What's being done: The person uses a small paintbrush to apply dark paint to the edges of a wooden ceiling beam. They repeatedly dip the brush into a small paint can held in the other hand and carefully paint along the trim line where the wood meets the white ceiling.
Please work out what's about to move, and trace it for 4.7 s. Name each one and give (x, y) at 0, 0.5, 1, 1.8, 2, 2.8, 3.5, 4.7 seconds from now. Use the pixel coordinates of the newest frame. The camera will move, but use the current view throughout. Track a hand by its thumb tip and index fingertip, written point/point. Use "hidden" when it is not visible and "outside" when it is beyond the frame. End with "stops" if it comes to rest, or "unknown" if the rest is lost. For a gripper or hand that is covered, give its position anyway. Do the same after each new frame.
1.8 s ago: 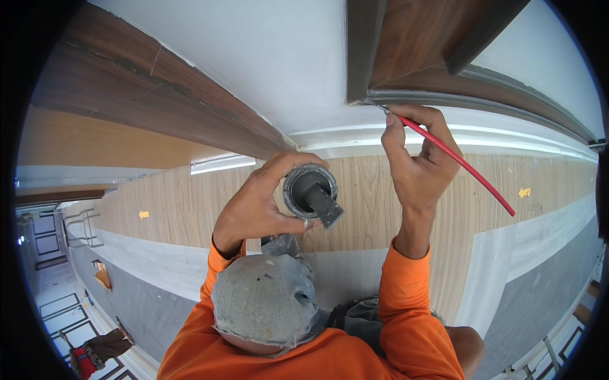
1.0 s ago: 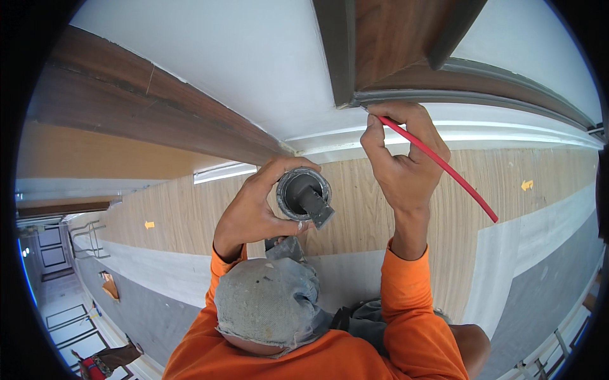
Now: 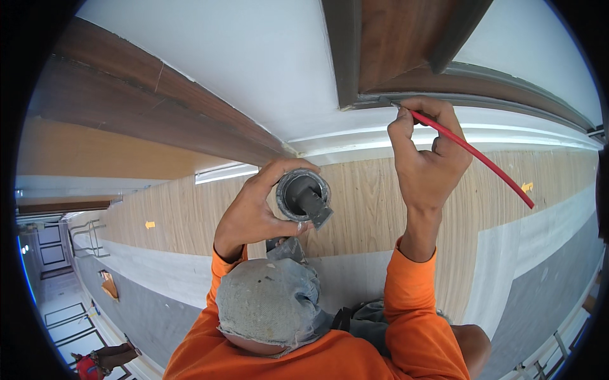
red-handled paintbrush: (462, 143) (460, 121) (465, 115) (454, 120) (464, 121) (459, 152) (410, 177) (424, 158)
small paint can with stir stick: (304, 195) (304, 194) (305, 194) (308, 192) (308, 192) (305, 193) (337, 203) (306, 194)
left hand: (307, 230)/(313, 171) (304, 229)/(313, 169) (307, 228)/(312, 168) (311, 227)/(315, 167) (311, 227)/(316, 167) (305, 232)/(314, 168) (328, 235)/(348, 180) (307, 227)/(316, 169)
right hand: (400, 117)/(407, 107) (398, 109)/(403, 102) (407, 106)/(411, 101) (396, 111)/(400, 103) (411, 111)/(414, 102) (410, 126)/(415, 116) (357, 204)/(355, 195) (378, 133)/(385, 123)

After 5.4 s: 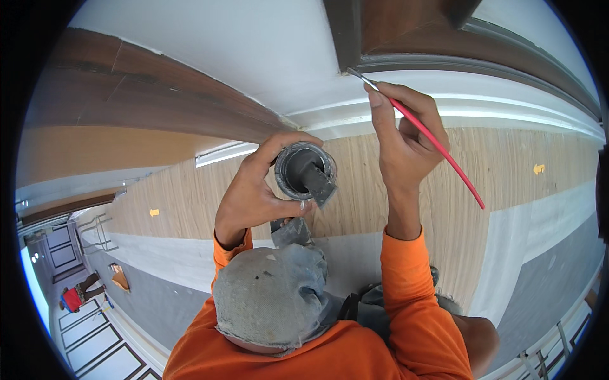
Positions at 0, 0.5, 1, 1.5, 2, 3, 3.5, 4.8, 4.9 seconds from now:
red-handled paintbrush: (425, 132) (428, 141) (415, 138) (410, 149) (421, 148) (394, 126) (438, 112) (395, 152) (396, 152)
small paint can with stir stick: (305, 171) (303, 172) (300, 172) (292, 174) (301, 171) (338, 180) (326, 174) (312, 174) (312, 174)
right hand: (372, 99)/(382, 88) (377, 98)/(389, 89) (364, 98)/(374, 88) (366, 103)/(375, 95) (373, 105)/(385, 98) (351, 171)/(354, 163) (403, 104)/(403, 94) (362, 104)/(371, 98) (364, 105)/(373, 99)

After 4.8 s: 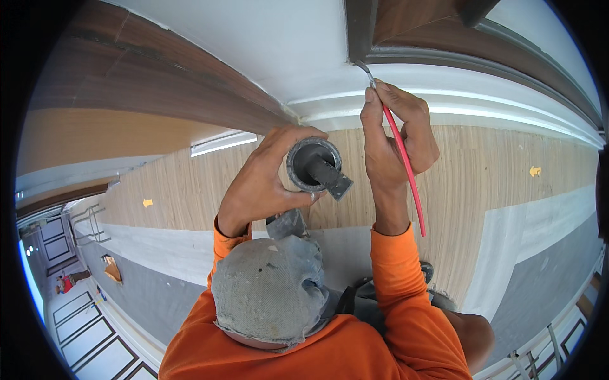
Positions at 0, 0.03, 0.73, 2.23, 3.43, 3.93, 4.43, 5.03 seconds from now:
red-handled paintbrush: (401, 145) (401, 145) (382, 161) (364, 157) (369, 157) (371, 157) (378, 153) (386, 151)
small paint can with stir stick: (314, 164) (313, 165) (296, 165) (286, 163) stops
left hand: (318, 193)/(321, 137) (317, 193)/(321, 137) (300, 196)/(304, 138) (296, 195)/(294, 135) (296, 195)/(292, 134) (296, 195)/(294, 133) stops
right hand: (369, 96)/(379, 90) (371, 96)/(381, 91) (361, 100)/(376, 99) (348, 104)/(359, 103) (352, 101)/(362, 101) (351, 98)/(366, 99) (359, 98)/(374, 98) (367, 97)/(378, 96)

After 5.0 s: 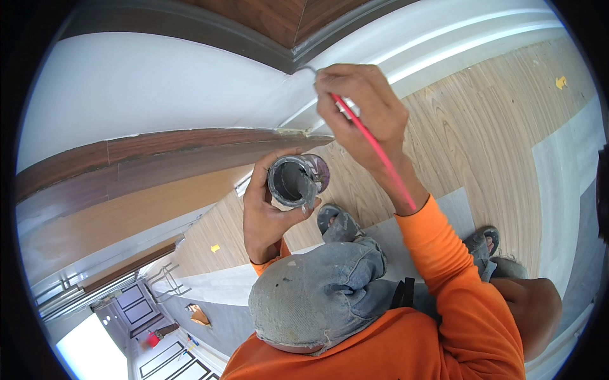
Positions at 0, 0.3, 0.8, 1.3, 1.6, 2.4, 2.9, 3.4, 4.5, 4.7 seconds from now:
red-handled paintbrush: (366, 134) (362, 139) (348, 140) (365, 139) (386, 117) (362, 103) (393, 62) (367, 132) (359, 139) (356, 140)
small paint can with stir stick: (297, 180) (297, 180) (298, 180) (298, 180) (320, 178) (330, 180) (319, 177) (302, 184) (295, 184) (293, 184)
right hand: (326, 93)/(326, 88) (323, 95)/(324, 92) (312, 103)/(312, 98) (314, 106)/(318, 98) (329, 162)/(332, 151) (325, 155)/(334, 147) (355, 66)/(356, 64) (324, 94)/(335, 88) (311, 97)/(323, 90) (311, 101)/(321, 94)

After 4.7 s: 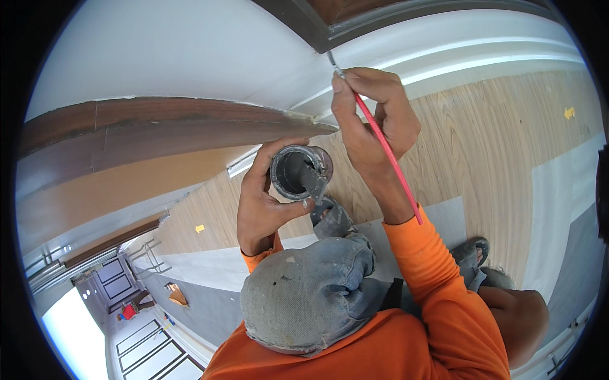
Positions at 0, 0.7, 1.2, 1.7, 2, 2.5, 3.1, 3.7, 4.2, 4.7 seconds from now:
red-handled paintbrush: (380, 135) (376, 137) (378, 134) (391, 130) (392, 132) (425, 120) (406, 124) (421, 71) (428, 88) (437, 91)
small paint can with stir stick: (300, 171) (301, 172) (299, 172) (298, 171) (298, 171) (334, 166) (353, 166) (328, 155) (310, 164) (311, 163)
left hand: (315, 200)/(299, 142) (319, 201)/(300, 142) (321, 201)/(298, 142) (319, 200)/(297, 139) (320, 200)/(298, 140) (343, 197)/(333, 136) (353, 194)/(350, 137) (339, 187)/(323, 125) (328, 192)/(309, 133) (329, 192)/(308, 133)
right hand: (337, 86)/(351, 81) (331, 84)/(345, 81) (336, 78)/(350, 74) (346, 70)/(361, 67) (342, 73)/(357, 71) (353, 159)/(357, 143) (361, 165)/(365, 154) (396, 68)/(386, 64) (370, 67)/(370, 53) (377, 64)/(379, 48)

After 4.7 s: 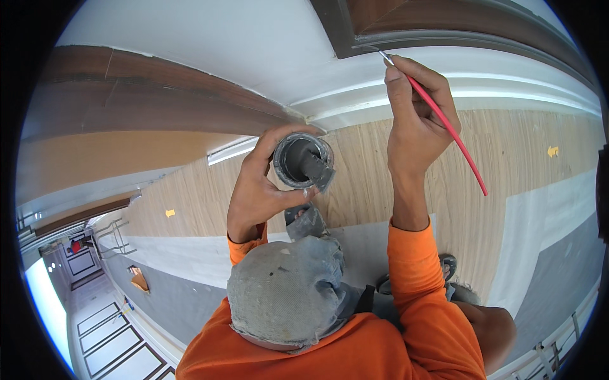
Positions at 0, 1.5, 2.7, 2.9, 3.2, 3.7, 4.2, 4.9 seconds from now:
red-handled paintbrush: (438, 112) (420, 120) (414, 129) (425, 133) (419, 133) (453, 124) (461, 135) (418, 128)
small paint can with stir stick: (303, 161) (296, 159) (291, 160) (290, 162) (290, 163) (310, 156) (363, 164) (355, 168)
left hand: (315, 191)/(305, 130) (312, 190)/(300, 129) (309, 192)/(293, 129) (307, 191)/(291, 130) (309, 192)/(293, 130) (322, 189)/(313, 127) (353, 194)/(367, 136) (341, 199)/(355, 139)
right hand: (388, 78)/(393, 64) (371, 83)/(378, 74) (372, 79)/(379, 69) (380, 79)/(388, 69) (370, 85)/(378, 74) (416, 83)/(424, 75) (405, 157)/(405, 137) (361, 162)/(361, 152)

